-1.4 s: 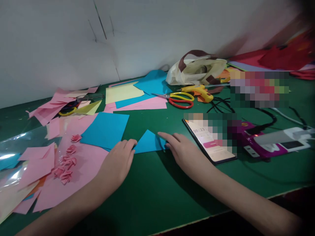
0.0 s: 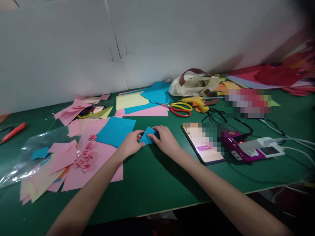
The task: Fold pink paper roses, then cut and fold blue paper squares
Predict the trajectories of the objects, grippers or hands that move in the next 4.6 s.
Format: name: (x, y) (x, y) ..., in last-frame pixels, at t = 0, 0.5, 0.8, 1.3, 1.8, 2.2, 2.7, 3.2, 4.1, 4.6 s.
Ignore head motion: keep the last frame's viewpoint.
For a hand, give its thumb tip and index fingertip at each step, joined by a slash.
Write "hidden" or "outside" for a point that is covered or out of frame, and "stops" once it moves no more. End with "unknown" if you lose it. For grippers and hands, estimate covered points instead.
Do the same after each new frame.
folded blue paper triangle: (148, 136) (148, 126) (146, 124) (147, 124) (147, 124) (143, 126) (142, 125) (144, 131) (144, 128) (143, 129)
left hand: (146, 144)/(147, 136) (143, 129)/(140, 133) (133, 122)/(134, 127) (134, 124)/(133, 123) (139, 127)/(137, 124) (143, 130)/(138, 128) (143, 131)/(137, 123) (148, 137)/(145, 134) (140, 130)/(144, 132) (139, 128)/(144, 132)
right hand: (150, 134)/(151, 132) (154, 122)/(154, 127) (152, 125)/(152, 126) (153, 123)/(152, 124) (154, 123)/(152, 125) (150, 127)/(152, 133) (153, 123)/(148, 120) (148, 136)/(146, 131) (151, 128)/(147, 119) (151, 128)/(145, 122)

